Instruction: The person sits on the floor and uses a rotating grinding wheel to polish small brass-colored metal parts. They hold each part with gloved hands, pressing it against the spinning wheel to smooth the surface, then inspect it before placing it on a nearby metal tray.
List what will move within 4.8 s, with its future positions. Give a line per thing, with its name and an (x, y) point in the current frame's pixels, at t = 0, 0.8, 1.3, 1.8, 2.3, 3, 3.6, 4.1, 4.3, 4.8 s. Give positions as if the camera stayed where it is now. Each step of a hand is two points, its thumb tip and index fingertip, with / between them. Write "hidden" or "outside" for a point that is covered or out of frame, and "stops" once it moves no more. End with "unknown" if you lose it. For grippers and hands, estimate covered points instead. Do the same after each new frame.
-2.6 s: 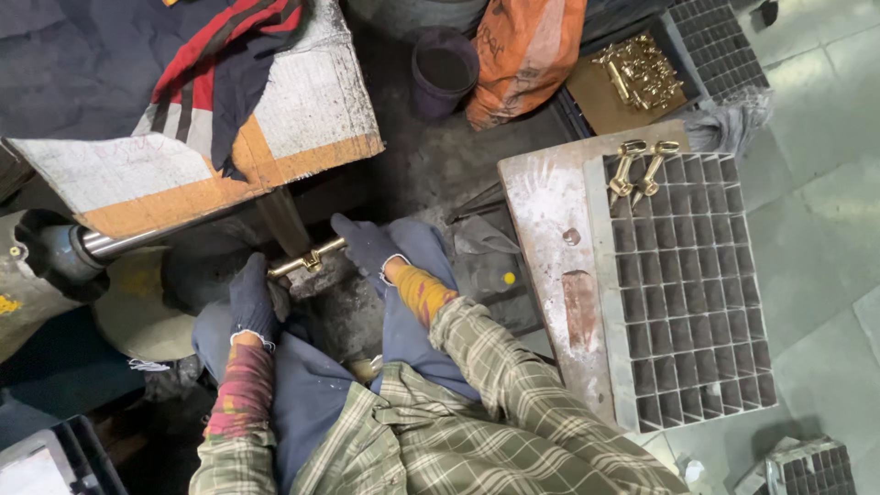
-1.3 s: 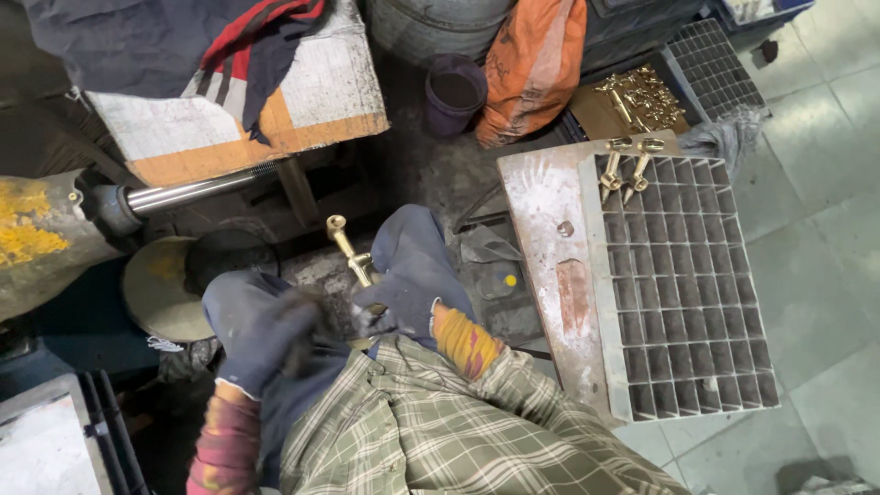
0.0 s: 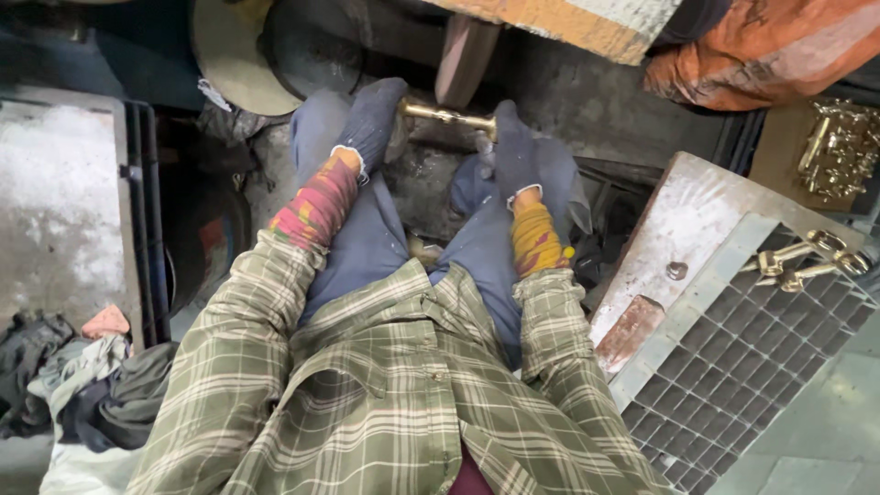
brass faucet body with T-shaped ends: (447, 115) (454, 103) (429, 98) (442, 97) (436, 105) (444, 96) (454, 104) (457, 99) (461, 101) (417, 115)
left hand: (398, 92)/(403, 89) (403, 78)/(405, 80) (388, 79)/(384, 90) (388, 62)/(402, 67) (382, 66)/(387, 85) (393, 66)/(405, 63) (415, 77)/(424, 86) (409, 70)/(419, 74) (419, 97)/(427, 83) (384, 115)/(377, 102)
right hand: (495, 119)/(489, 127) (504, 106)/(491, 109) (495, 89)/(472, 105) (474, 116)/(497, 90) (497, 96)/(480, 112) (485, 113)/(491, 93) (497, 112)/(498, 103) (509, 106)/(503, 101) (515, 102)/(503, 104) (472, 100)/(454, 114)

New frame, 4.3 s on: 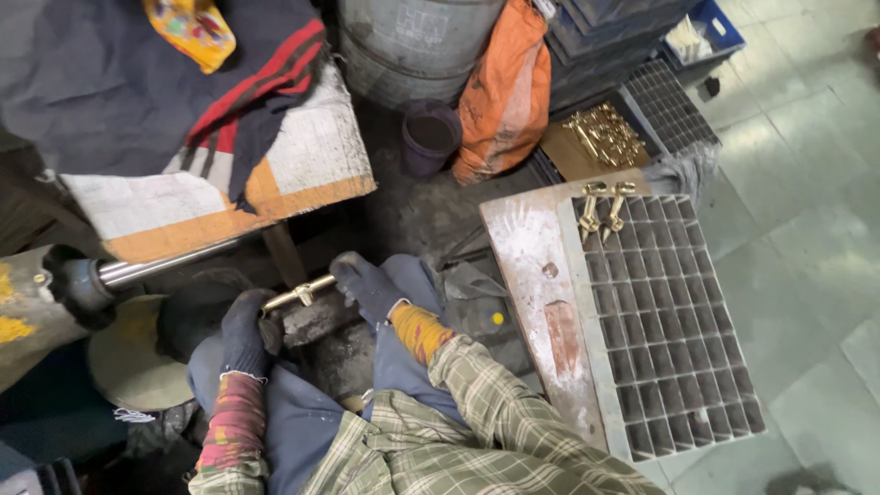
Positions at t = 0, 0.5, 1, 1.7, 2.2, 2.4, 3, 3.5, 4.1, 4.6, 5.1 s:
brass faucet body with T-shaped ends: (301, 292) (285, 319) (298, 321) (300, 317) (307, 311) (314, 303) (299, 294) stops
left hand: (271, 310)/(270, 297) (259, 338)/(249, 332) (264, 311)/(261, 313) (308, 308)/(280, 308) (306, 302)/(286, 304) (286, 295)/(284, 298) (273, 306)/(266, 295) (261, 293)/(272, 302) (259, 305)/(275, 308) (269, 297)/(277, 295) (259, 291)/(276, 298)
right hand: (334, 267)/(333, 271) (315, 282)/(315, 298) (352, 281)/(364, 243) (483, 241)/(517, 216) (474, 253)/(513, 217) (477, 240)/(513, 211) (346, 288)/(333, 267) (337, 276)/(342, 265) (354, 291)/(342, 287) (327, 263)/(330, 278) (340, 260)/(340, 258)

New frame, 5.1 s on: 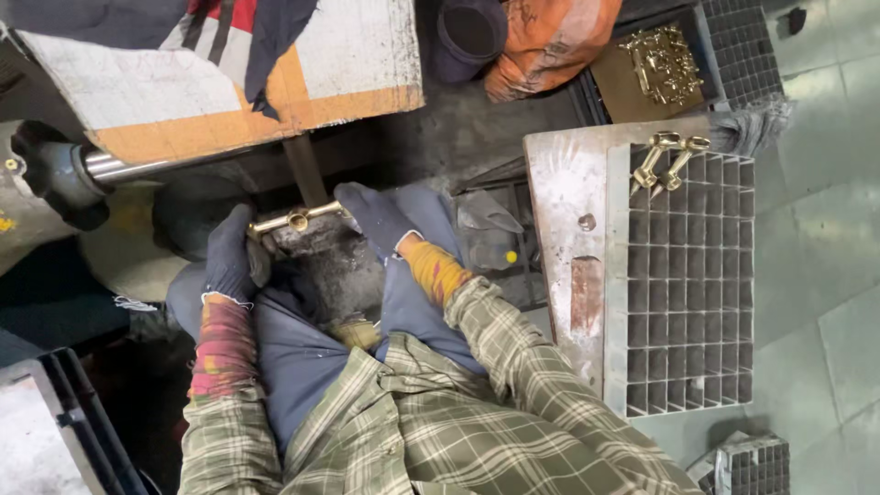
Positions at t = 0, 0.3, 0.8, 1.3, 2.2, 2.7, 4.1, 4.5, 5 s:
brass faucet body with T-shaped ends: (297, 217) (302, 206) (301, 211) (296, 207) (285, 212) (285, 214) (285, 213) (293, 209) (328, 233)
left hand: (245, 208)/(263, 219) (258, 207)/(264, 201) (254, 205)/(264, 207) (239, 207)/(256, 210) (227, 208)/(249, 217) (235, 213)/(244, 209) (240, 213)/(249, 213) (257, 213)/(265, 204) (328, 249)/(303, 229)
right hand: (343, 192)/(342, 188) (337, 209)/(354, 220) (345, 184)/(348, 197) (341, 199)/(341, 182) (329, 192)/(327, 201) (329, 214)/(329, 186) (331, 217)/(331, 192) (334, 214)/(337, 209) (340, 234)/(312, 256)

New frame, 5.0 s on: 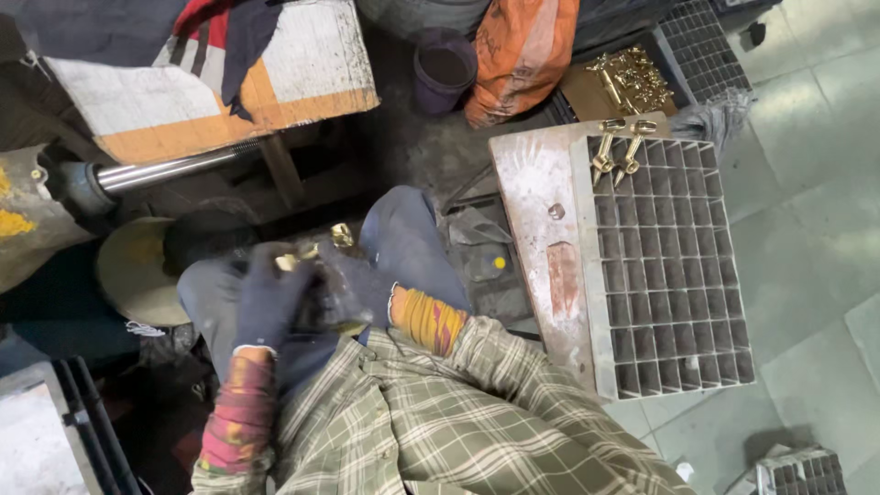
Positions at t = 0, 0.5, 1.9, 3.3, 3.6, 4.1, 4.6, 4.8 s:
brass faucet body with T-shaped ends: (311, 252) (324, 274) (303, 277) (313, 251) (331, 281) (322, 272) (306, 265) (309, 284)
left hand: (310, 265)/(287, 251) (176, 357)/(146, 366) (267, 288)/(251, 256) (242, 245)/(285, 255) (259, 234)/(295, 249) (301, 233)/(329, 240) (262, 240)/(298, 239) (242, 253)/(287, 257)
right hand: (323, 252)/(301, 276) (320, 302)/(325, 313) (335, 270)/(333, 256) (339, 256)/(338, 241) (343, 327)/(362, 307) (299, 313)/(333, 303) (297, 297)/(321, 280) (329, 327)/(342, 295)

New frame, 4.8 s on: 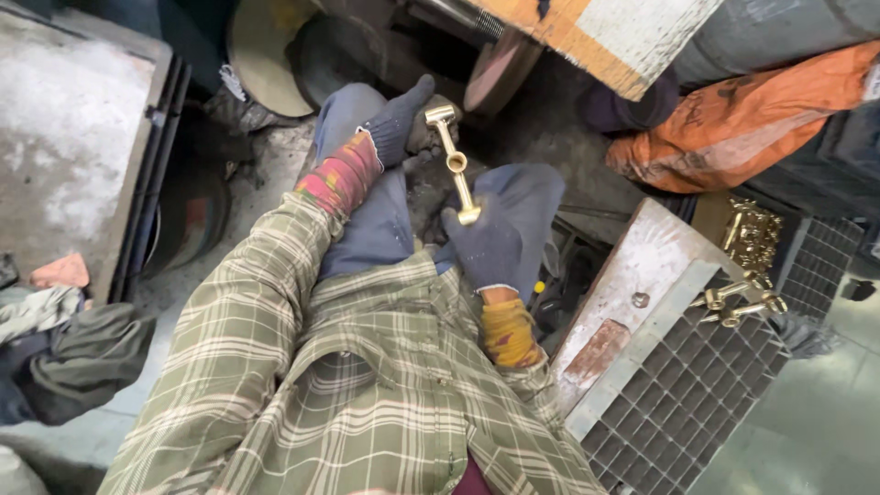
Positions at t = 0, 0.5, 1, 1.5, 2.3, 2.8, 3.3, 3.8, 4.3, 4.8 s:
brass faucet body with T-shaped ends: (455, 162) (475, 169) (482, 149) (481, 155) (496, 143) (461, 134) (460, 122) (446, 114) (461, 152) (474, 139)
left hand: (426, 81)/(451, 121) (470, 85)/(475, 132) (469, 82)/(490, 128) (457, 92)/(463, 112) (458, 96)/(459, 107) (427, 87)/(430, 109) (423, 74)/(428, 101) (412, 68)/(418, 83) (456, 68)/(464, 119) (456, 83)/(475, 124)
right hand: (447, 212)/(476, 199) (460, 214)/(480, 220) (479, 175)/(492, 191) (525, 180)/(504, 207) (541, 148)/(534, 152) (515, 132)/(504, 150) (514, 148)/(514, 138) (486, 149)/(497, 132) (470, 190)/(494, 189) (475, 151)/(493, 172)

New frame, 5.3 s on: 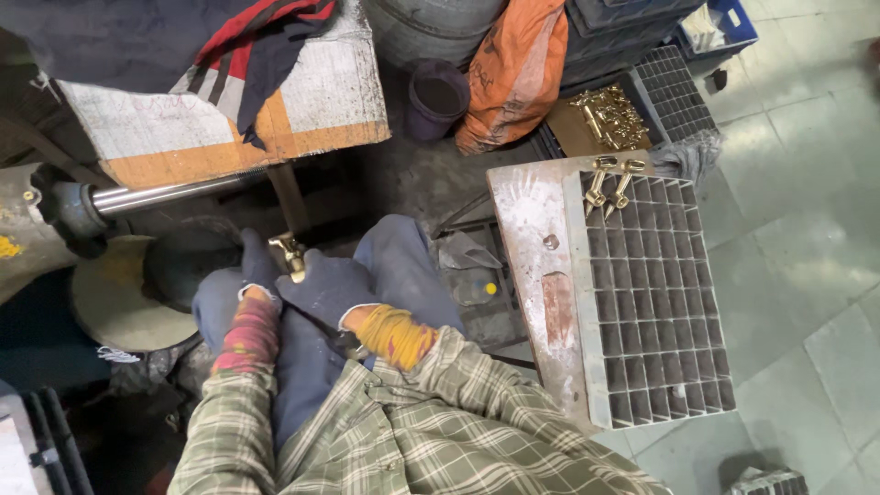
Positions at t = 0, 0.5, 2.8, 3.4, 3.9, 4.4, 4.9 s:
brass faucet body with T-shaped ends: (291, 254) (261, 277) hidden outside stops
brass faucet body with T-shaped ends: hidden hidden (288, 265) (285, 272) (265, 271) (266, 270) (276, 261)
left hand: (247, 227)/(288, 232) (185, 258)/(214, 259) (264, 273)/(242, 251) (220, 267)/(237, 268) (209, 278)/(214, 269) (224, 268)/(231, 280) (238, 276)/(243, 265)
right hand: (281, 286)/(313, 272) (303, 300)/(309, 265) (335, 291)/(339, 264) (321, 286)/(319, 256) (304, 264)/(297, 251) (299, 253)/(301, 242) (317, 249)/(320, 247)

